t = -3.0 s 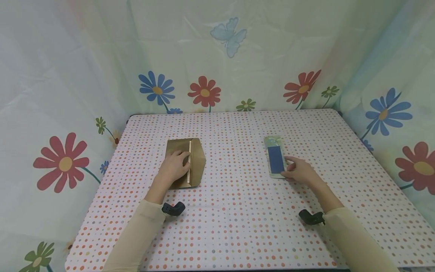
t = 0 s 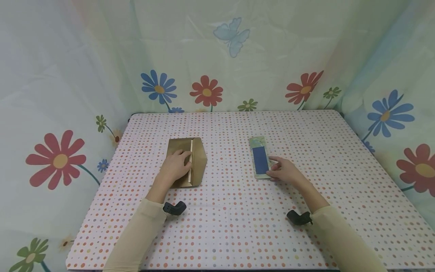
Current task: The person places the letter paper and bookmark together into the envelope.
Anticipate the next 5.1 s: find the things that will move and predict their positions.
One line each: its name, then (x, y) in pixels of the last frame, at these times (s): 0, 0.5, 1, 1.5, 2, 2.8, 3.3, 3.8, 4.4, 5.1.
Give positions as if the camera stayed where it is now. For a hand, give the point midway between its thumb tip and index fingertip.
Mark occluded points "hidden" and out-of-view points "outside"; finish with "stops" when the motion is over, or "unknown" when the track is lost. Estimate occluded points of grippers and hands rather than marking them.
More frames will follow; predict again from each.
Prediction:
blue bookmark on a pale green card: (260, 158) (258, 158) (255, 157) (252, 157) (249, 157) (246, 158) (243, 158) (236, 156) (225, 154) (208, 156)
right hand: (278, 165) (276, 164) (273, 164) (271, 163) (268, 164) (264, 164) (261, 164) (254, 162) (243, 160) (225, 162)

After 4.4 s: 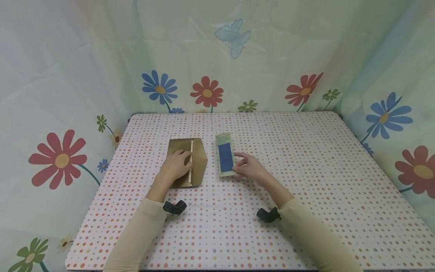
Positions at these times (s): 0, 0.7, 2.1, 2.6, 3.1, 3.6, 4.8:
blue bookmark on a pale green card: (226, 155) (209, 156) (199, 158) (198, 158) stops
right hand: (243, 161) (226, 162) (216, 163) (213, 163) (213, 163) (210, 166) (207, 168)

